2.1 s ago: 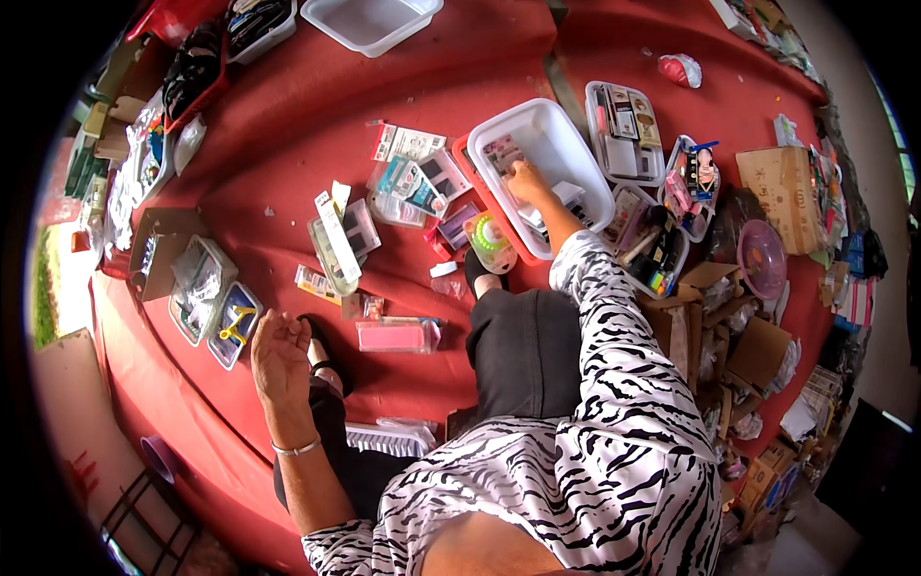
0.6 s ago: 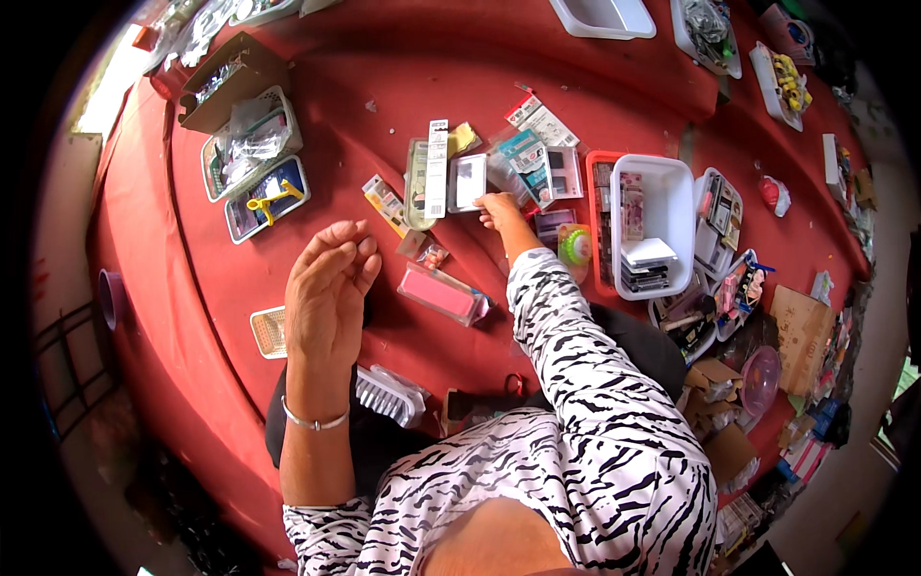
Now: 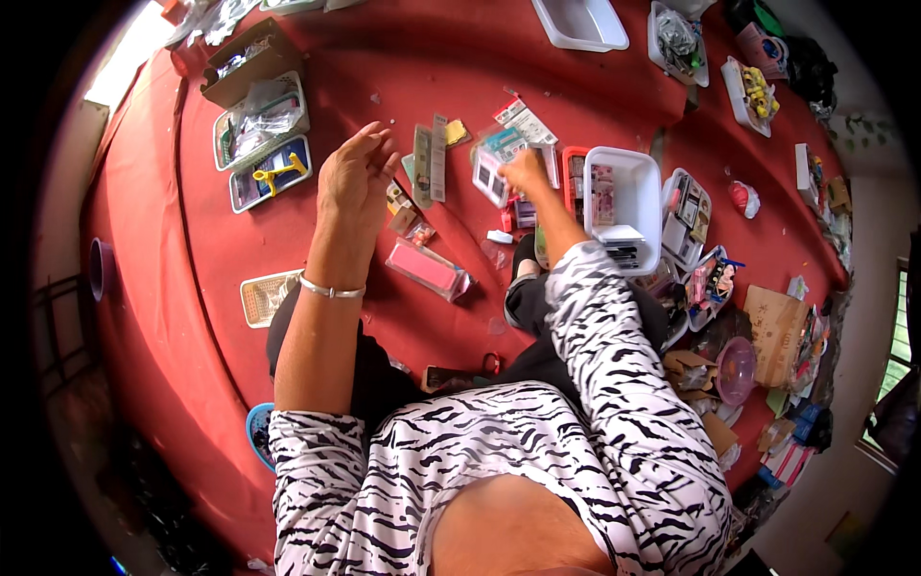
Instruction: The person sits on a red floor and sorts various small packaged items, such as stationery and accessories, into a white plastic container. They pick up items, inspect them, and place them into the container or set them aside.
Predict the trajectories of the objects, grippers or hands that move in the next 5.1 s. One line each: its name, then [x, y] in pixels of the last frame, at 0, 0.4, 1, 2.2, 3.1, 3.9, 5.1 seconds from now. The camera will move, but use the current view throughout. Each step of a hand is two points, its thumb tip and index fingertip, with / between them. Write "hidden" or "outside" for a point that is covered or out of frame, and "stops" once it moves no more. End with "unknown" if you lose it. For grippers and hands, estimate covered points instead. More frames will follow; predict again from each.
flat white makeup palette case: [491, 179] [439, 133] [436, 138] [651, 164] [644, 213] [634, 195] [588, 154]
left hand: [369, 133]/[377, 127] [409, 110]/[436, 113] [415, 133]/[423, 119] [471, 149]/[481, 145] [467, 180]/[475, 177] [464, 178]/[473, 176] [476, 171]/[477, 164]
right hand: [501, 169]/[507, 177] [466, 182]/[472, 179] [465, 176]/[477, 167] [677, 161]/[672, 166] [662, 211]/[662, 216] [637, 216]/[633, 211] [583, 187]/[574, 181]

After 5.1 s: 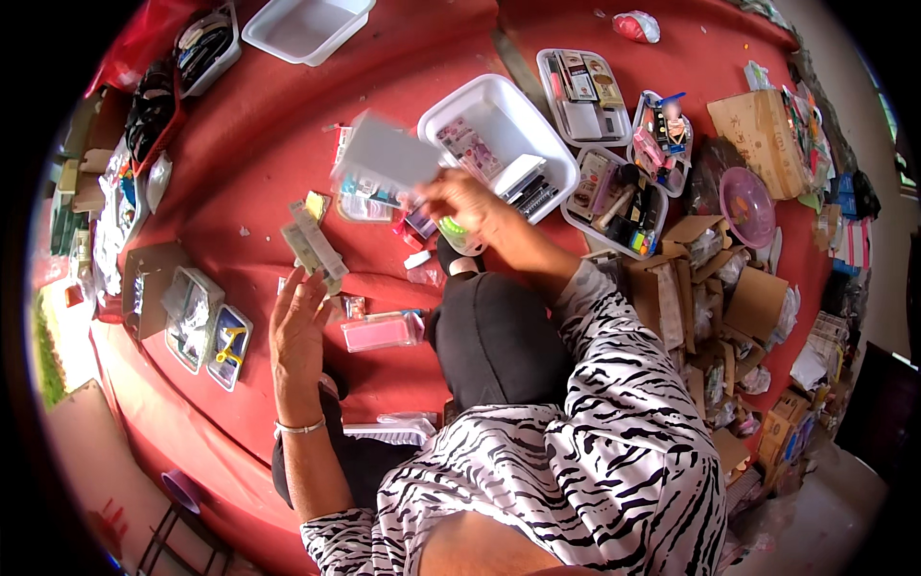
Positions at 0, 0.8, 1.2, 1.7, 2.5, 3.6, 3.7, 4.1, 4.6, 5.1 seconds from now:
flat white makeup palette case: [387, 158] [291, 296] [293, 299] [297, 295] [328, 239] [511, 160] [510, 170] [503, 175] [498, 169] [498, 169]
clear packet with pink patterned items: [469, 148] [462, 139] [497, 123] [492, 121] [500, 128] [500, 128] [500, 128] [500, 128] [499, 96] [344, 209]
left hand: [294, 293]/[303, 270] [274, 310]/[279, 294] [275, 312]/[280, 297] [281, 309]/[282, 291] [326, 252]/[336, 244] [338, 286]/[347, 277] [330, 300]/[340, 292] [329, 335]/[336, 327] [329, 342]/[336, 335] [323, 336]/[332, 327]
right hand: [418, 185]/[411, 182] [464, 166]/[470, 162] [496, 145]/[502, 138] [502, 130]/[515, 131] [378, 233]/[364, 216] [548, 153]/[536, 144] [542, 163]/[528, 154] [525, 166]/[522, 163] [502, 122]/[510, 116] [370, 235]/[374, 222]

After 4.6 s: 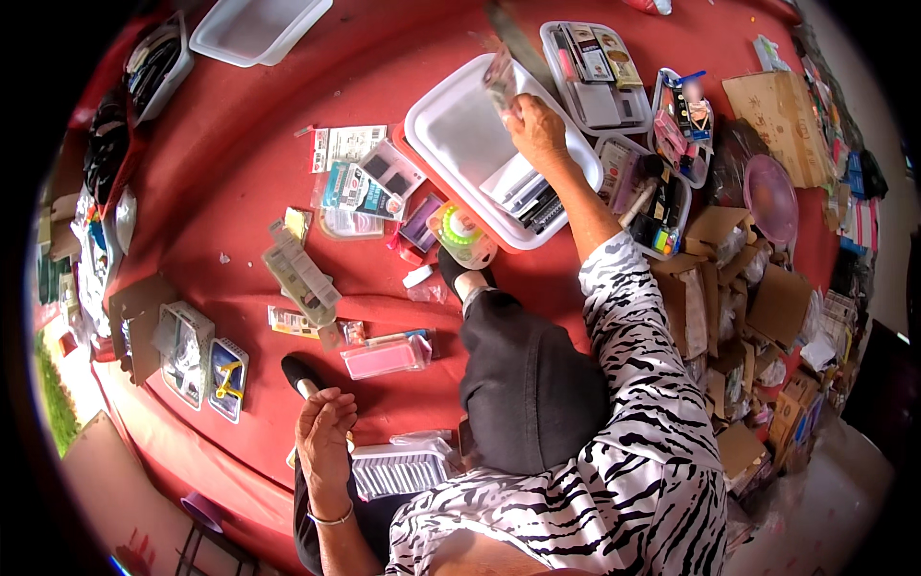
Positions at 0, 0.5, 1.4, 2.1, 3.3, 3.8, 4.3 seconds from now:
clear packet with pink patterned items: [502, 81] [323, 243] [391, 284] [407, 284] stops
green brush in clear package: [298, 284] [298, 284] [298, 284] [348, 238] [351, 325] stops
mint green card packet: hidden hidden [276, 318] [276, 318] [295, 276] [358, 298] [357, 302]
left hand: [329, 404]/[335, 392] [321, 403]/[329, 389] [389, 444]/[379, 425] [398, 437]/[383, 420] [397, 448]/[378, 422] [394, 438]/[384, 414] [394, 432]/[386, 405]
right hand: [508, 112]/[516, 105] [359, 271]/[362, 254] [366, 296]/[376, 269] [377, 230]/[378, 227] [314, 264]/[313, 255] [380, 290]/[380, 279] [393, 182]/[393, 151]

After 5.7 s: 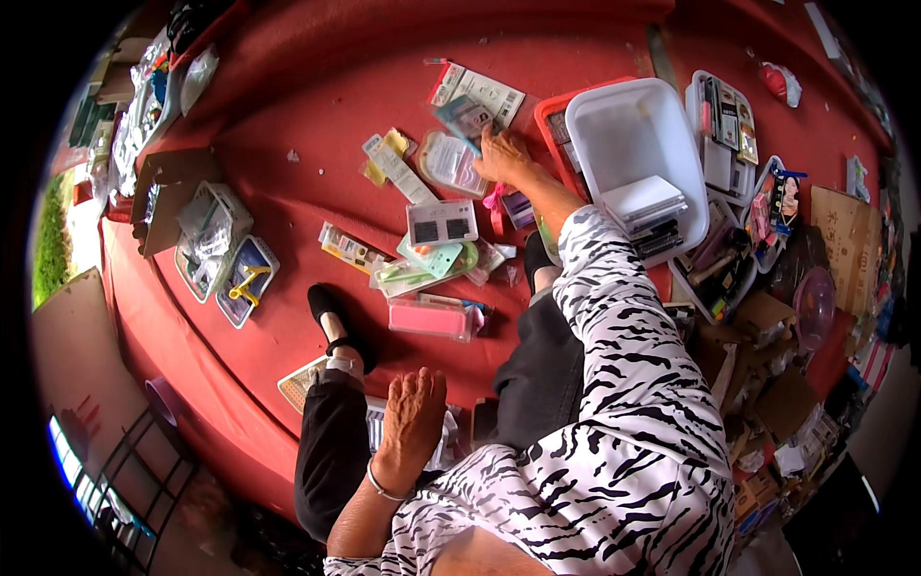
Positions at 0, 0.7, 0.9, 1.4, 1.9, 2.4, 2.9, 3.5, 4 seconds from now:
teal and black printed packet: [466, 121] [398, 124] [276, 205] [302, 413] [241, 326] [337, 393] [239, 371] [390, 443] [387, 439]
left hand: [438, 407]/[438, 376] [409, 370]/[404, 349] [345, 376]/[318, 327] [266, 420]/[287, 389] [277, 319]/[255, 285] [196, 353]/[221, 323] [263, 320]/[285, 298] [375, 423]/[375, 371] [328, 404]/[347, 366]
right hand: [482, 159]/[491, 126] [450, 151]/[430, 139] [379, 209]/[344, 195] [343, 431]/[357, 396] [328, 361]/[328, 336] [306, 374]/[338, 351] [348, 405]/[320, 383] [336, 395]/[304, 314] [330, 380]/[349, 330]

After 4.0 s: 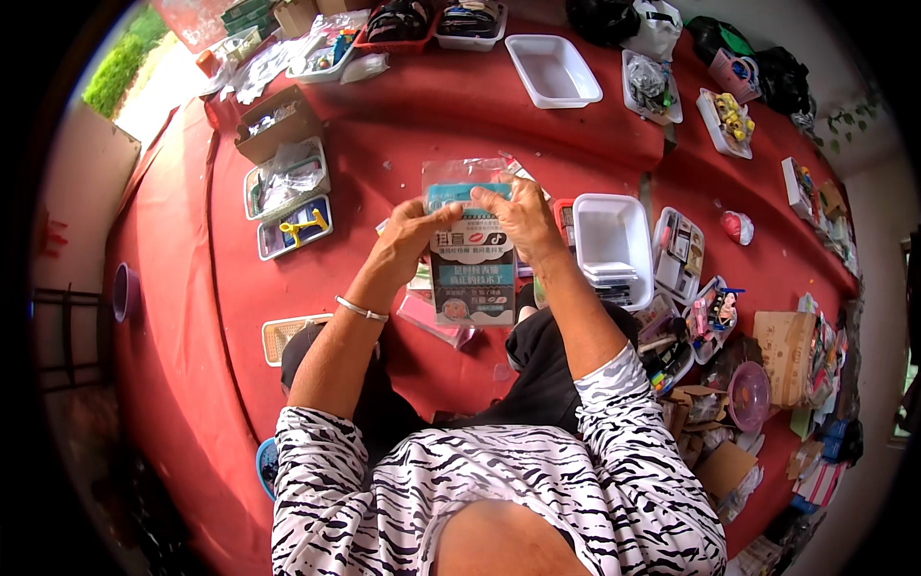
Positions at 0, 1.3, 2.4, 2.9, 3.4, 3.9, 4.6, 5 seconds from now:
teal and black printed packet: [471, 245] [467, 301] [462, 229] [477, 221] [477, 184] [478, 193] [454, 174] [466, 214]
left hand: [460, 206]/[463, 212] [487, 263]/[487, 257] [447, 197]/[454, 194] [358, 170]/[365, 168] [422, 229]/[469, 188] [428, 203]/[449, 175] [342, 165]/[365, 159] [449, 200]/[455, 161]
right hand: [476, 191]/[478, 195] [450, 207]/[472, 212] [470, 229]/[460, 222] [484, 213]/[474, 206] [490, 200]/[482, 176] [460, 231]/[449, 204] [483, 202]/[475, 183] [469, 219]/[459, 205]

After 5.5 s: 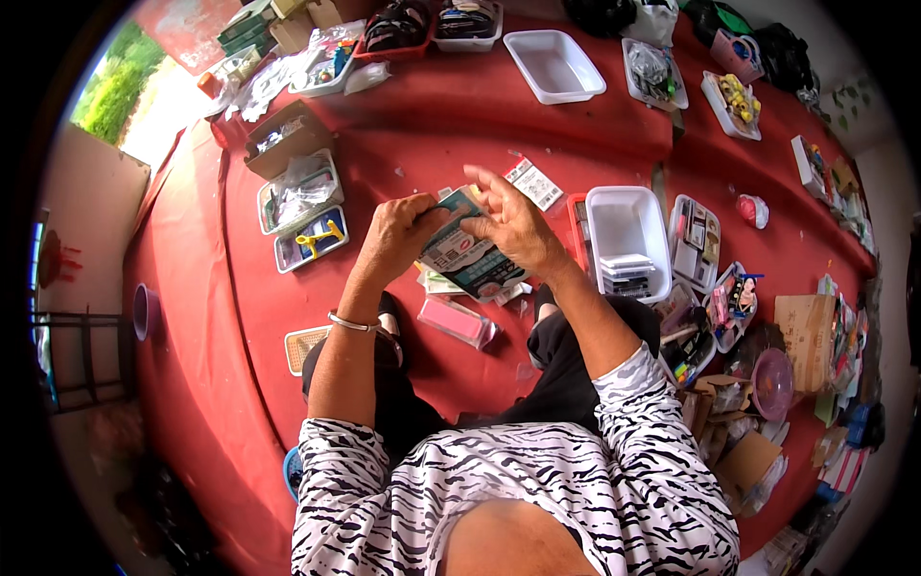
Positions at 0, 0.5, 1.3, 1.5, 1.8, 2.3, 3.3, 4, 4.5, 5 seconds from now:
teal and black printed packet: [469, 248] [495, 244] [453, 184] [453, 208] [464, 209] [463, 208] [472, 200] [513, 217] [472, 239] [465, 263]
left hand: [444, 218]/[433, 217] [418, 201]/[412, 215] [421, 209]/[431, 191] [439, 223]/[449, 203] [421, 226]/[431, 207] [423, 225]/[435, 207] [422, 222]/[438, 218] [414, 197]/[451, 204] [437, 193]/[448, 183] [461, 216]/[461, 219]
right hand: [465, 223]/[462, 206] [505, 188]/[503, 189] [566, 151]/[567, 144] [485, 198]/[489, 151] [551, 160]/[575, 148] [630, 141]/[560, 121] [447, 261]/[431, 240] [446, 231]/[453, 221] [503, 181]/[493, 192] [482, 221]/[484, 215]

